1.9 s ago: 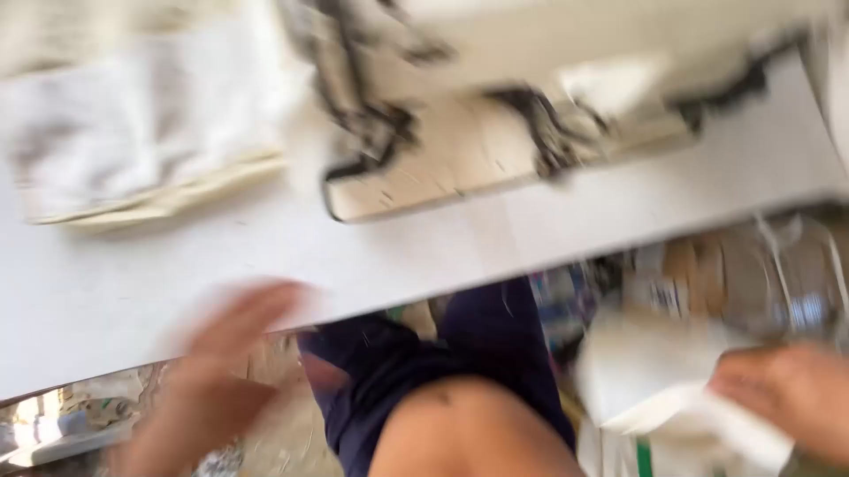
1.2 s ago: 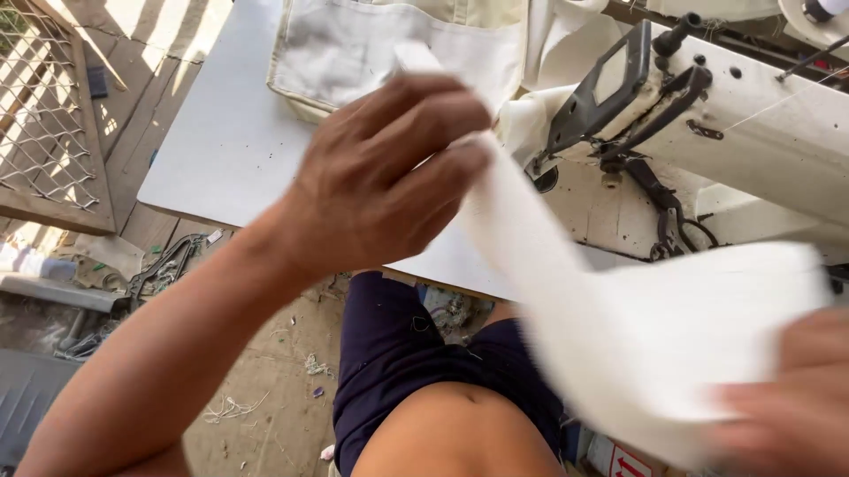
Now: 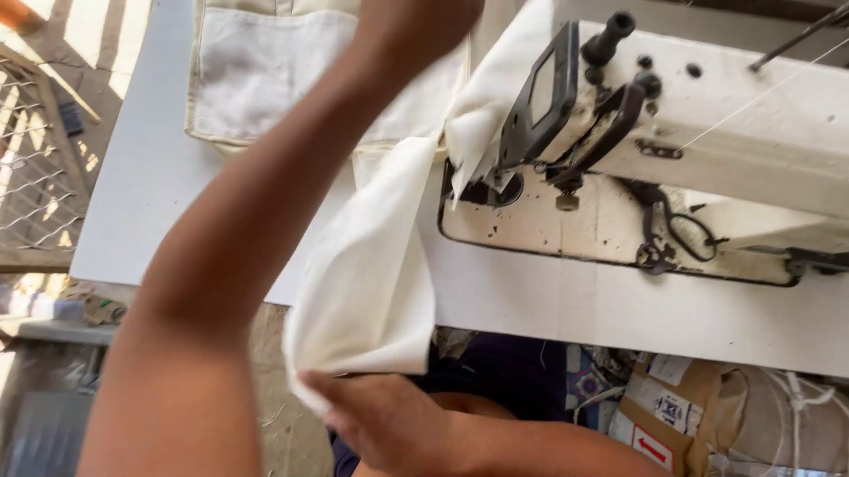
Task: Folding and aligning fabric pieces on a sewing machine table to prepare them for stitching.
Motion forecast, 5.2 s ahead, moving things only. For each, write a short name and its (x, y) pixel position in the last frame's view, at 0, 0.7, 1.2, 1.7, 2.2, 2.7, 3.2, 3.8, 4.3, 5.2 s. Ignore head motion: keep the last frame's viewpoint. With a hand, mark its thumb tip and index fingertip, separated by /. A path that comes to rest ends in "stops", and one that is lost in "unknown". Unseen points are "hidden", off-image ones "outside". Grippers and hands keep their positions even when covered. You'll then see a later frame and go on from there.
white fabric panel: (371, 265) (330, 263) (365, 252) (374, 245) (378, 240) (384, 234) (383, 235) (376, 235) stops
left hand: (435, 26)/(437, 12) (376, 266)/(329, 198) (452, 248)/(455, 226) (471, 330)/(466, 322) (472, 319)/(464, 321) (452, 322)/(464, 311) (457, 316)/(446, 309) (445, 312)/(430, 319) (441, 313)/(422, 321) (477, 297)/(490, 291)
right hand: (337, 400)/(319, 362) (392, 377)/(396, 341) (494, 333)/(494, 315) (499, 337)/(504, 332) (512, 320)/(507, 319) (511, 324)/(508, 314) (511, 323)/(510, 314) (513, 316)/(517, 321) (515, 311)/(524, 325) (517, 318)/(541, 309)

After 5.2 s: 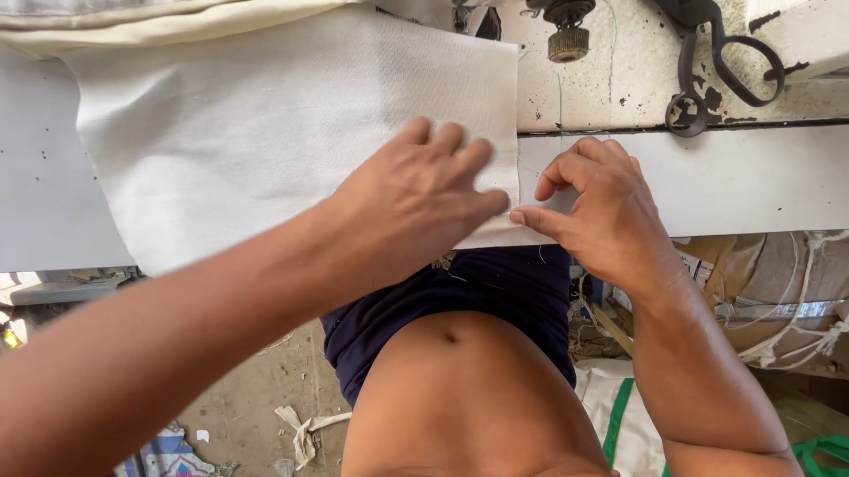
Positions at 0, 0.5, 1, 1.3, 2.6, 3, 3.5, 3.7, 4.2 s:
white fabric panel: (299, 139) (326, 136) (344, 182) (347, 166) (361, 157) (358, 148) (350, 170) (356, 179) (327, 208)
left hand: (458, 201)/(474, 191) (428, 242)/(487, 236) (447, 183)/(458, 118) (457, 154)/(468, 93) (464, 133)/(477, 71) (462, 117)/(475, 58) (434, 135)/(466, 66) (494, 279)/(451, 275) (412, 310)/(365, 301)
right hand: (514, 216)/(544, 200) (524, 218)/(554, 201) (510, 109)/(513, 93) (508, 50)/(504, 20) outside (527, 25)/(533, 23) (625, 60)/(642, 12) (497, 203)/(483, 192) (445, 215)/(384, 216)

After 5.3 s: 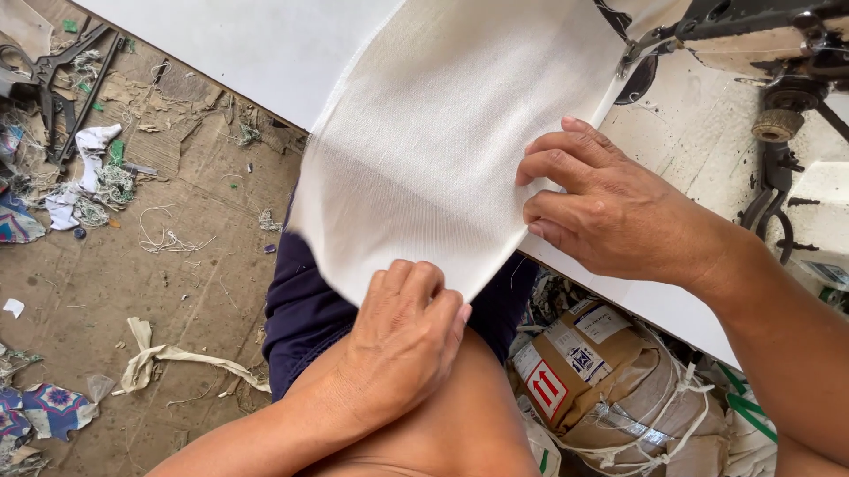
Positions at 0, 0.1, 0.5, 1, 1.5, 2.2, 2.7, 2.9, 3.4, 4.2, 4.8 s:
white fabric panel: (444, 146) (442, 152) (465, 139) (498, 143) (478, 156) (501, 107) (517, 67) (540, 46) (524, 24) (536, 29) (540, 45)
left hand: (463, 304)/(441, 312) (475, 317)/(450, 319) (471, 310)/(445, 326) (527, 224)/(541, 217) (507, 233)/(532, 245) (503, 187)/(547, 197) (552, 80)/(610, 94) (630, 60)/(618, 31) (559, 204)/(528, 197) (541, 202)/(525, 199) (522, 187)/(554, 191)
right hand: (530, 226)/(539, 224) (529, 224)/(541, 221) (520, 248)/(520, 239) (527, 275)/(522, 259) (521, 289)/(514, 273) (567, 237)/(547, 217) (593, 130)/(602, 114) (617, 99)/(614, 86) (587, 144)/(581, 134) (564, 190)/(563, 169) (502, 280)/(554, 206)

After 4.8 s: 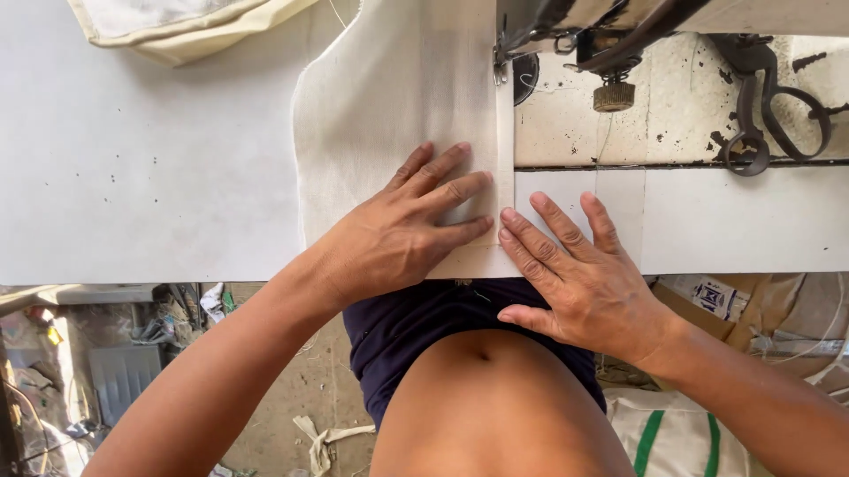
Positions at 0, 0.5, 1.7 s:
white fabric panel: (405, 119) (407, 99) outside
cream bag with white pockets: (186, 19) (186, 19) outside
left hand: (460, 236)/(492, 221) (433, 210)/(491, 199) outside
right hand: (494, 316)/(501, 233) (485, 276)/(496, 197) (525, 182)/(540, 123)

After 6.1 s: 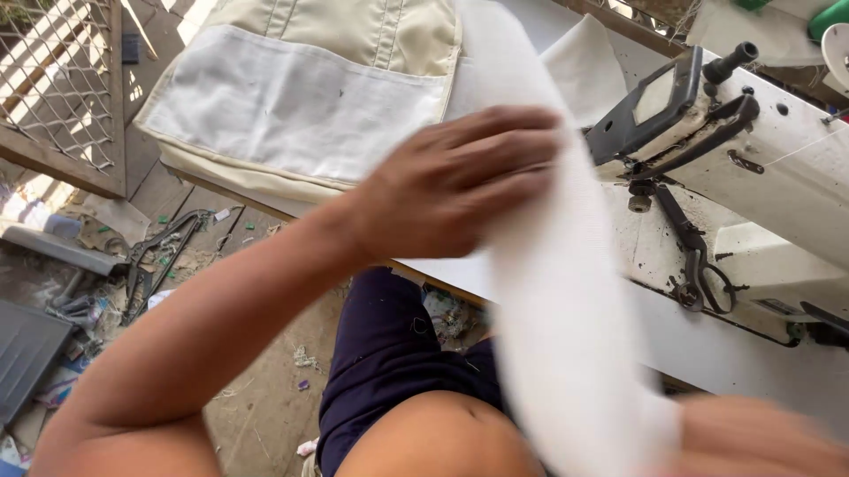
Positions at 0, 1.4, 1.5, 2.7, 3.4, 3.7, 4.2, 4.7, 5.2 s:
white fabric panel: (564, 265) (459, 246) (461, 244) (439, 240) (453, 239) (453, 234) stops
left hand: (504, 176)/(531, 167) (495, 309)/(499, 305) (485, 309)/(484, 292) (523, 309)/(522, 302) (327, 286)/(364, 247) (549, 312)/(547, 300) (540, 315)/(535, 309) (537, 317)/(526, 319) (533, 324)/(522, 325)
right hand: (607, 472)/(598, 448) (554, 317)/(561, 313) (564, 313)/(563, 312) (570, 313)/(564, 305) (578, 316)/(574, 308) (577, 310)/(571, 304) (577, 320)/(572, 309) (577, 322)/(576, 317) (576, 322)/(579, 322)

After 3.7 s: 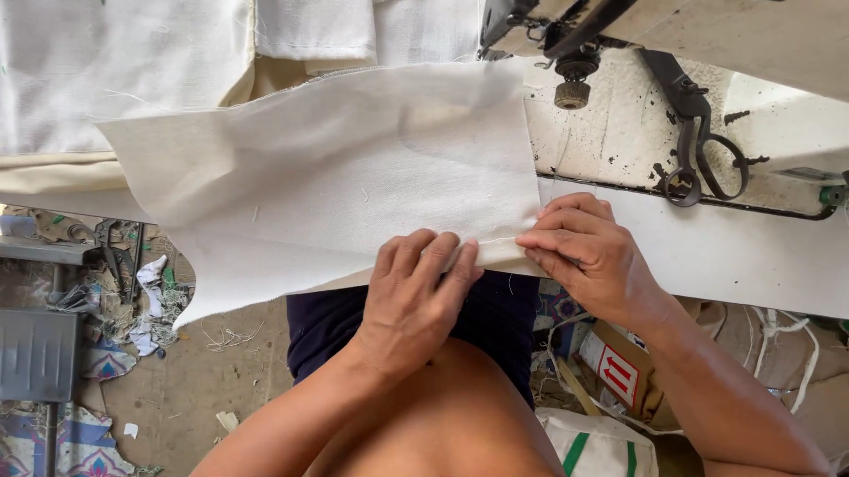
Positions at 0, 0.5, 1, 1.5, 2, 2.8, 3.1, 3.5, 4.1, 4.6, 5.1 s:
white fabric panel: (338, 186) (341, 184) (339, 182) (340, 179) (335, 177) (343, 177) (371, 166) (379, 201) (372, 166) (370, 167) (364, 171)
left hand: (480, 268)/(477, 252) (473, 269)/(467, 262) (474, 268)/(462, 271) (473, 274)/(461, 276) (473, 266)/(453, 274) (479, 253)/(494, 246) (479, 254)/(474, 255) (480, 252)/(515, 251) (466, 165)/(482, 128) (463, 160)/(480, 116) (468, 129)/(470, 112)
right hand: (528, 246)/(519, 239) (528, 259)/(522, 245) (530, 260)/(528, 254) (529, 259)/(535, 257) (531, 246)/(544, 254) (532, 242)/(554, 236) (541, 240)/(566, 225) (549, 223)/(569, 208) (481, 166)/(483, 121) (464, 180)/(480, 117) (462, 188)/(479, 114)

